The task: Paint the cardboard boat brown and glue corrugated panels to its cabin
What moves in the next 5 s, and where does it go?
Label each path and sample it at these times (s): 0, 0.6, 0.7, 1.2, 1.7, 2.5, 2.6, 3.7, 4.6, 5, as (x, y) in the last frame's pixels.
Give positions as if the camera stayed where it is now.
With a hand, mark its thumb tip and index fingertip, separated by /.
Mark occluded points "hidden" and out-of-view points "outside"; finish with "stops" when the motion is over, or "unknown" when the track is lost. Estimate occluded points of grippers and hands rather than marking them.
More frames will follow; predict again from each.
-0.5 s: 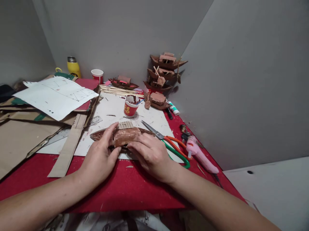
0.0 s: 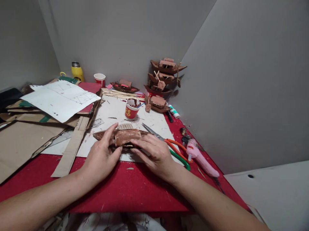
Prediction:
left hand: (120, 147)/(117, 124) (120, 149)/(118, 126) (121, 149)/(118, 126) (127, 149)/(119, 125) (125, 148)/(122, 126) (125, 146)/(124, 125) (125, 147)/(124, 126) (124, 147)/(124, 128) (125, 147)/(125, 128) (126, 148)/(126, 130)

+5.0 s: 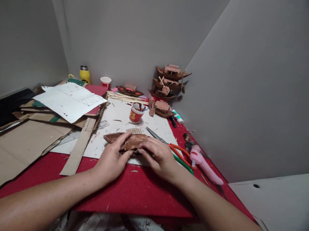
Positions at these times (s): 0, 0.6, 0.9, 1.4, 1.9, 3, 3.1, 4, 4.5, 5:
left hand: (132, 150)/(132, 132) (131, 150)/(133, 132) (131, 151)/(132, 132) (132, 149)/(130, 130) (128, 144)/(124, 128) (107, 130)/(106, 118) (104, 128)/(103, 117) (75, 111)/(74, 107) (71, 112)/(69, 105) (53, 135)/(54, 133)
right hand: (140, 150)/(138, 152) (140, 151)/(138, 153) (139, 153)/(136, 154) (144, 151)/(141, 144) (161, 133)/(162, 143) (152, 136)/(150, 135) (153, 135)/(152, 134) (176, 131)/(168, 123) (203, 122)/(198, 114) (195, 126)/(186, 119)

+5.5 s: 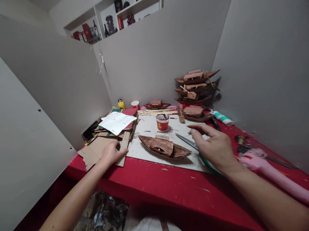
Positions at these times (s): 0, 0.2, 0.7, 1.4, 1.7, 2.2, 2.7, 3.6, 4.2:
long cardboard strip: (124, 146) (120, 146) (129, 147) (132, 156) (130, 159) (135, 159) (136, 161) (121, 169) (118, 169)
scissors with green and orange handles: (200, 150) (200, 150) (200, 150) (202, 148) (202, 148) (234, 128) (200, 173) (162, 172) (154, 169)
left hand: (125, 149)/(120, 148) (124, 146)/(119, 147) (130, 143)/(129, 141) (145, 144)/(145, 146) (143, 142)/(144, 150) (147, 140)/(149, 150) (146, 144)/(146, 153) (130, 157)/(132, 168) (127, 154)/(128, 168)
right hand: (191, 130)/(186, 126) (191, 130)/(186, 127) (206, 132)/(199, 131) (215, 159)/(202, 146) (218, 159)/(204, 148) (225, 134)/(228, 125) (192, 188)/(191, 171) (152, 187)/(162, 176) (143, 178)/(160, 178)

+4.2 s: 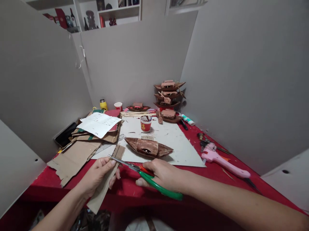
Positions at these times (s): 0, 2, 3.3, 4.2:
long cardboard strip: (106, 180) (83, 154) stops
scissors with green and orange handles: (142, 171) (181, 153) stops
small corrugated cardboard piece: hidden (119, 145) (161, 142) (161, 148)
left hand: (117, 160)/(118, 176) (123, 146)/(119, 144) (158, 142)/(159, 135) (158, 154)/(159, 138)
right hand: (136, 184)/(151, 180) (217, 155)/(213, 152) (172, 150)/(166, 140) (168, 155)/(164, 147)

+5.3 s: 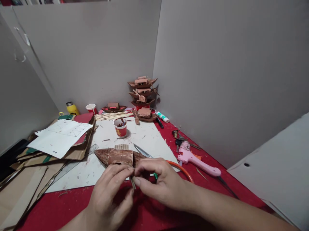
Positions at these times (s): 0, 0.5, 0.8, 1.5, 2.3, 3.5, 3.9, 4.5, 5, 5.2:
small corrugated cardboard piece: (132, 180) (134, 179) (137, 178) (130, 183) (125, 183) (128, 186) (127, 185) (125, 176) (129, 180) (129, 180)
left hand: (127, 186)/(134, 172) (125, 186)/(137, 171) (127, 187)/(137, 172) (128, 187)/(132, 169) (125, 190)/(131, 169) (126, 187)/(132, 175) (127, 179)/(131, 187) (125, 181)/(128, 179) (121, 184)/(134, 175) (120, 185)/(133, 175)
right hand: (135, 179)/(136, 186) (137, 180)/(140, 189) (140, 181)/(143, 185) (136, 188)/(137, 195) (137, 189)/(134, 192) (135, 191)/(136, 197) (133, 175)/(136, 180) (133, 178)/(135, 193) (133, 177)/(126, 190) (133, 177)/(130, 190)

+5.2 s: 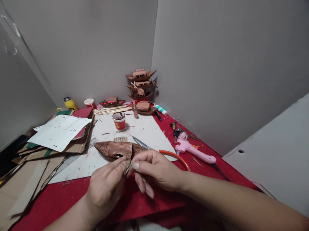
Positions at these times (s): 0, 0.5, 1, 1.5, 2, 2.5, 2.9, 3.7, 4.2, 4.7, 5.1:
small corrugated cardboard piece: (128, 167) (128, 167) (130, 169) (125, 161) (123, 163) (121, 165) (127, 166) (132, 166) (132, 165) (133, 171) (131, 174)
left hand: (119, 173)/(131, 163) (121, 174)/(132, 162) (127, 181)/(134, 162) (118, 158)/(125, 152) (120, 164)/(124, 156) (118, 172)/(122, 164) (121, 176)/(127, 165) (125, 178)/(135, 170) (124, 179)/(133, 171) (131, 177)/(131, 178) (131, 174)/(130, 170)
right hand: (131, 164)/(129, 177) (130, 166)/(132, 176) (133, 174)/(136, 180) (137, 159)/(141, 168) (130, 168)/(133, 173) (127, 168)/(137, 177) (129, 165)/(130, 177) (132, 169)/(135, 180) (134, 167)/(134, 181) (138, 178)/(140, 190) (137, 180)/(138, 191)

